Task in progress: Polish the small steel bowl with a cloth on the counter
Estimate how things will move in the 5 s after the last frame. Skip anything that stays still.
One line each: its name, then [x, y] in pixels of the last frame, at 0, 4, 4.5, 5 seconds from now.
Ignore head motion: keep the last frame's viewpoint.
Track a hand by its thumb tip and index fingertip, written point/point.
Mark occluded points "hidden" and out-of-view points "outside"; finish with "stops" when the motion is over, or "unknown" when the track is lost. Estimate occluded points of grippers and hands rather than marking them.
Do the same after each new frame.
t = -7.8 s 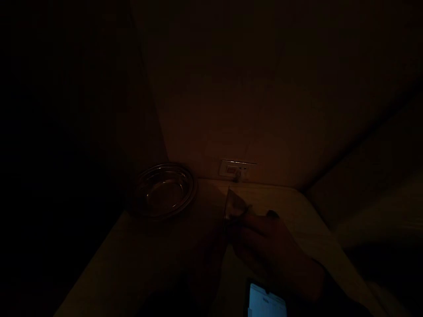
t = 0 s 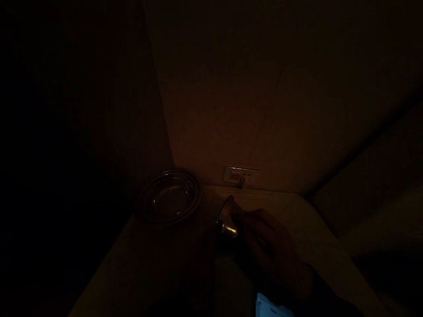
right hand: [245, 230]/[233, 219] [240, 234]/[230, 224] [235, 240]/[224, 227] [234, 243]/[221, 232]

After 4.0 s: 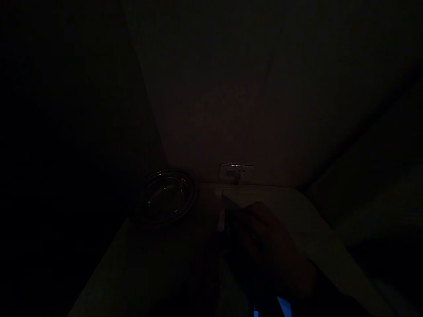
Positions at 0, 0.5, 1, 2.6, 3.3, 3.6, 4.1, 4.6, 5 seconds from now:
small steel bowl: [228, 214] hidden hidden [231, 213] [228, 216] [228, 216] [230, 214] [220, 219] [212, 224]
right hand: [235, 231]/[225, 222] [231, 237]/[219, 225] [229, 241]/[216, 231] [237, 229]/[226, 218] [241, 223]/[230, 214] [238, 224]/[229, 216] [235, 231]/[226, 223] [237, 224]/[230, 221] [233, 230]/[226, 223]

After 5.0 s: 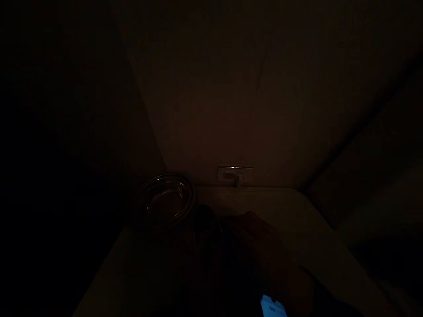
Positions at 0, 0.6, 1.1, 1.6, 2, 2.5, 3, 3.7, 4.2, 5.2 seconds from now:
small steel bowl: [210, 229] [217, 215] [212, 215] [219, 215] [219, 214] [220, 215] stops
dark polishing cloth: [231, 243] [225, 241] [229, 223] [232, 234] [229, 233] [234, 234] [229, 236] stops
left hand: [216, 236]/[215, 223] [206, 234]/[205, 221] [205, 229]/[203, 217] [208, 237]/[208, 224] [208, 237]/[207, 223] [209, 237]/[208, 224] [211, 238]/[210, 225] [212, 241]/[211, 227] [212, 240]/[212, 226] [210, 236]/[210, 223]
right hand: [231, 235]/[224, 228] [230, 245]/[218, 229] [235, 232]/[225, 223] [233, 228]/[222, 217] [231, 235]/[218, 226] [234, 224]/[224, 219] [230, 234]/[220, 228] [233, 225]/[224, 218] [228, 235]/[216, 227] [228, 233]/[215, 219]

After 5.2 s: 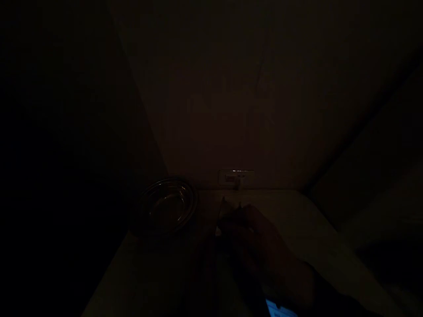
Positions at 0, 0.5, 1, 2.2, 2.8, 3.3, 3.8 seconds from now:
small steel bowl: [226, 218] [215, 218] [217, 219] [225, 223] stops
dark polishing cloth: [234, 238] [226, 232] [230, 241] [243, 248] [242, 247] [232, 235] [238, 251]
right hand: [232, 237]/[219, 223] [229, 246]/[214, 234] [234, 242]/[218, 232] [238, 227]/[225, 219] [240, 227]/[225, 221] [233, 248]/[216, 242] [237, 230]/[224, 219]

